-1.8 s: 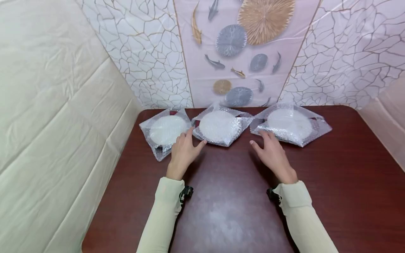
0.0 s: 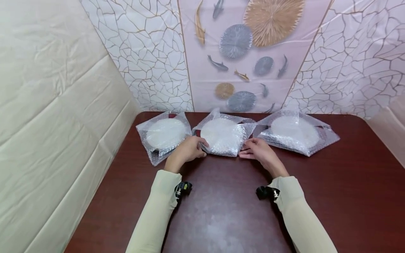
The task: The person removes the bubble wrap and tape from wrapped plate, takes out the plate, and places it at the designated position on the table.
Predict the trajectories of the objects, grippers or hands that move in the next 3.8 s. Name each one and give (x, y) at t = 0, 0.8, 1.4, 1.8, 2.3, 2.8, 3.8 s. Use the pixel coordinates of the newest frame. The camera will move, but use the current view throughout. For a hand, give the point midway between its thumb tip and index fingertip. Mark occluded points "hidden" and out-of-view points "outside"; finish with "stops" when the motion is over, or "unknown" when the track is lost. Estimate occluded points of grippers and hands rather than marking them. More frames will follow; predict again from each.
white plate with dark red rim: (221, 134) (227, 144) (230, 154) (232, 154) (231, 154) (232, 159) (235, 176)
clear bubble wrap sheet: (223, 135) (229, 144) (232, 154) (233, 156) (232, 156) (233, 161) (235, 179)
left hand: (212, 151) (229, 169) (241, 181) (238, 158) (218, 136) (220, 144) (218, 167)
right hand: (247, 142) (254, 142) (254, 152) (254, 153) (254, 149) (256, 152) (260, 166)

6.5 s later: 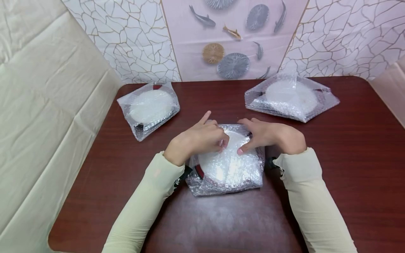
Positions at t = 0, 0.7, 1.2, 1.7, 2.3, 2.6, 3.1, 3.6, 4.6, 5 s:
clear bubble wrap sheet: (228, 162) (229, 162) (229, 163) (230, 163) (230, 163) (230, 163) (224, 163) (220, 160) (227, 171) (228, 173)
left hand: (224, 150) (232, 160) (233, 161) (235, 161) (237, 158) (238, 157) (213, 136) (185, 126) (220, 136) (221, 136)
right hand: (241, 137) (240, 141) (241, 142) (241, 143) (242, 143) (241, 143) (241, 141) (241, 135) (250, 126) (259, 130)

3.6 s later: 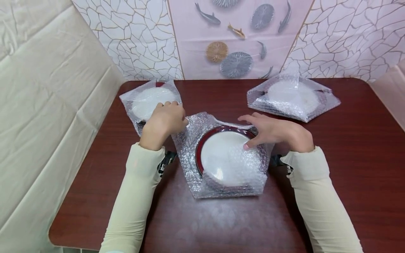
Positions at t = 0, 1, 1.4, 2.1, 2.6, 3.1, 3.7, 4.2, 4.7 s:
white plate with dark red rim: (229, 157) (230, 159) (231, 159) (227, 153) (225, 150) (227, 148) (227, 148) (227, 147) (227, 144)
clear bubble wrap sheet: (223, 158) (229, 169) (230, 171) (232, 166) (235, 162) (236, 160) (236, 160) (236, 157) (235, 151)
left hand: (188, 123) (223, 134) (224, 134) (217, 132) (210, 131) (199, 132) (193, 135) (196, 133) (193, 138)
right hand: (244, 134) (253, 124) (262, 129) (287, 148) (293, 145) (289, 129) (290, 146) (289, 129) (285, 118)

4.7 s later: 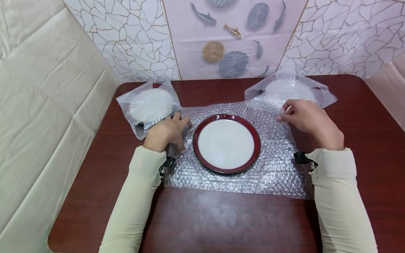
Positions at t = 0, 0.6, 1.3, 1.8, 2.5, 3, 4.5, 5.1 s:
white plate with dark red rim: (226, 143) (226, 144) (226, 144) (226, 144) (224, 141) (222, 138) (225, 139) (228, 125)
clear bubble wrap sheet: (234, 150) (229, 150) (229, 150) (229, 150) (229, 150) (229, 150) (226, 150) (226, 155)
left hand: (192, 139) (192, 138) (194, 136) (195, 135) (195, 136) (193, 138) (191, 128) (192, 130)
right hand: (282, 117) (281, 104) (255, 137) (252, 135) (251, 123) (241, 119) (244, 121) (250, 108)

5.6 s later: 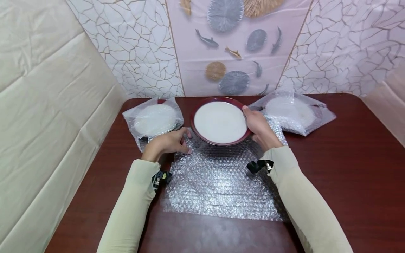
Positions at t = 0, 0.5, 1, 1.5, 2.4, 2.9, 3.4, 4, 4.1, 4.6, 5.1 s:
white plate with dark red rim: (220, 122) (213, 111) (217, 109) stops
right hand: (245, 111) (240, 106) (242, 108) (241, 109) (238, 111) (239, 110) (244, 105) (245, 99) (245, 97) (242, 97) (246, 102)

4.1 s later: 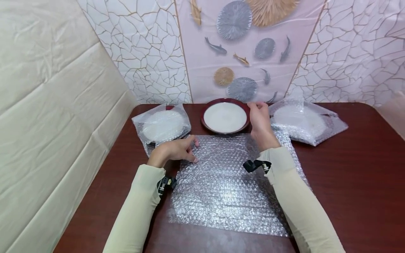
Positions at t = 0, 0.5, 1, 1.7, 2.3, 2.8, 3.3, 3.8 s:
right hand: (252, 104) (249, 104) (253, 110) (298, 115) (326, 117) (348, 124) unknown

